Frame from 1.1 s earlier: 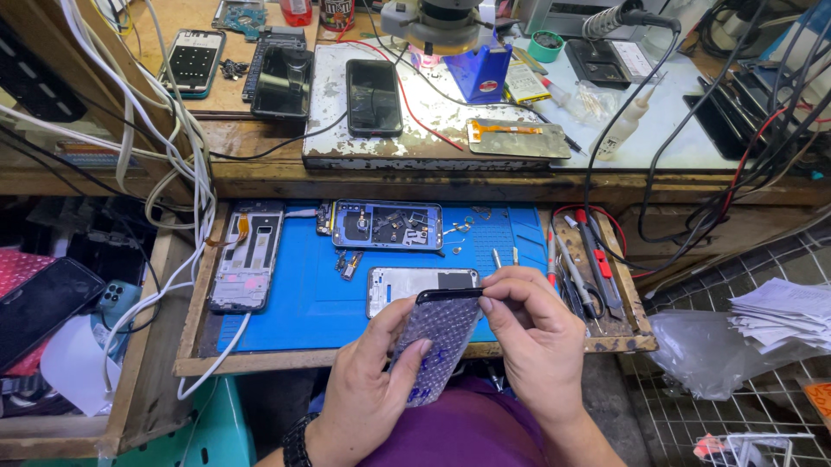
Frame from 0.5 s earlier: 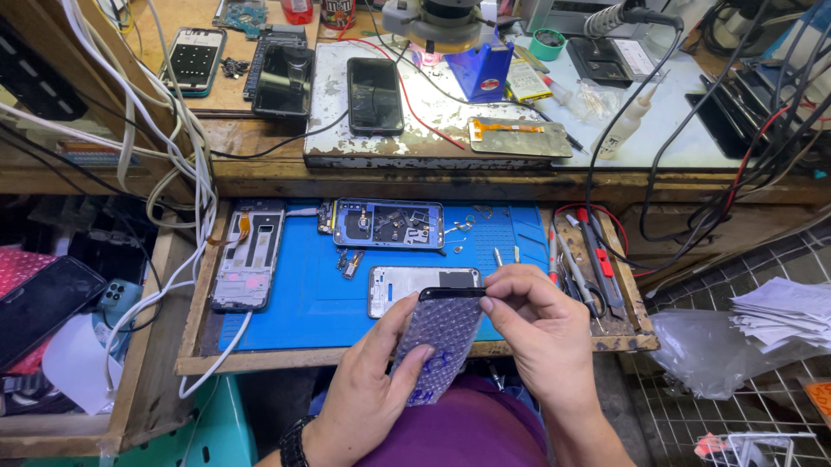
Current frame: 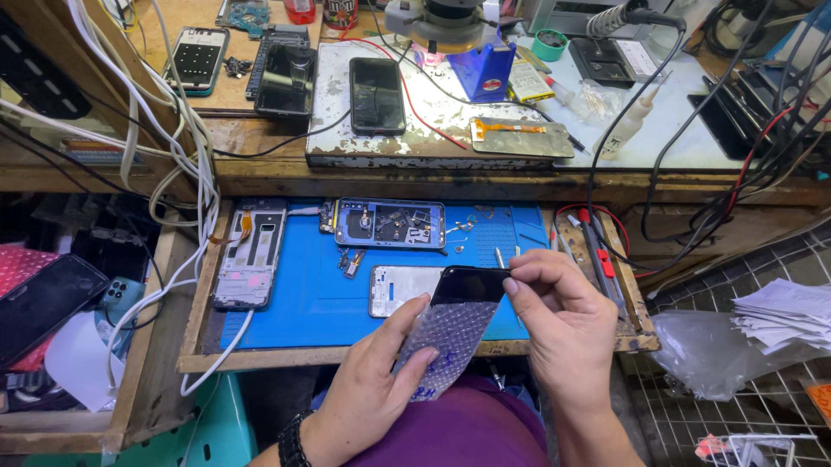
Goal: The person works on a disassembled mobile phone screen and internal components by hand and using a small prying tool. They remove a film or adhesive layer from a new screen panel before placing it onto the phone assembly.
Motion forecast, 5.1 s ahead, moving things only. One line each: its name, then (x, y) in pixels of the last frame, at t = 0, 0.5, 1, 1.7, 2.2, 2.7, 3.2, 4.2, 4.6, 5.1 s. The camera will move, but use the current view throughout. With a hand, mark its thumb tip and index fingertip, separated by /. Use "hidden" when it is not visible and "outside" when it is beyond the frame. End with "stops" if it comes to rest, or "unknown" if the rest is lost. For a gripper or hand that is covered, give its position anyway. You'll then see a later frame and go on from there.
phone screen in bubble wrap sleeve: (449, 330) (450, 330) (450, 329) (450, 330) (453, 329) (454, 323) (444, 327) (443, 327) (438, 325) (379, 246)
left hand: (432, 358)/(423, 297) (428, 360)/(423, 307) (430, 359)/(426, 305) (428, 359)/(426, 307) (427, 359)/(430, 306) (425, 356)/(425, 306) (420, 352)/(424, 305) (420, 345)/(420, 301) (414, 340)/(418, 296) (369, 239)/(365, 203)
right hand: (509, 286)/(513, 276) (508, 293)/(517, 278) (508, 294)/(515, 279) (509, 293)/(516, 280) (510, 290)/(519, 277) (504, 287)/(514, 278) (500, 290)/(506, 283) (502, 298)/(507, 292) (498, 300)/(511, 274) (495, 284)/(500, 258)

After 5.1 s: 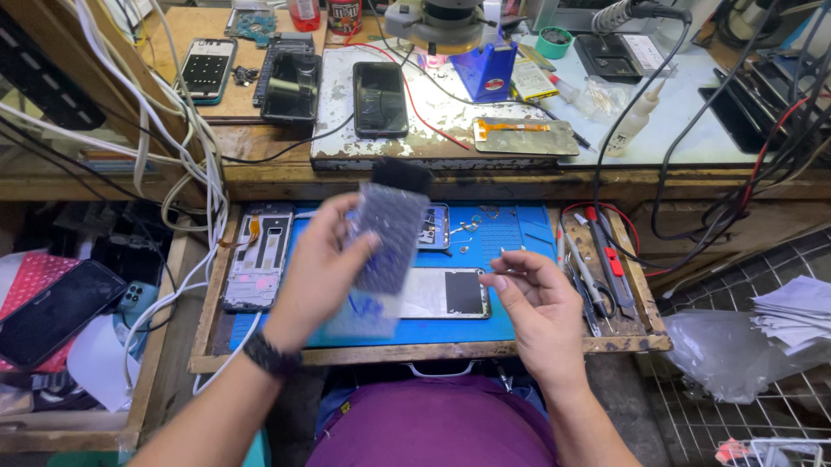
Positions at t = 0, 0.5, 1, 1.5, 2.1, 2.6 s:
phone screen in bubble wrap sleeve: (383, 246) (357, 139) (340, 135) stops
left hand: (372, 240)/(368, 204) (357, 120)/(347, 88) (338, 222)/(331, 184) (280, 287)/(227, 241) (294, 277)/(245, 248) (296, 272)/(235, 246)
right hand: (497, 283)/(503, 257) (482, 314)/(481, 301) (482, 381)/(477, 369) (481, 370)/(480, 370) stops

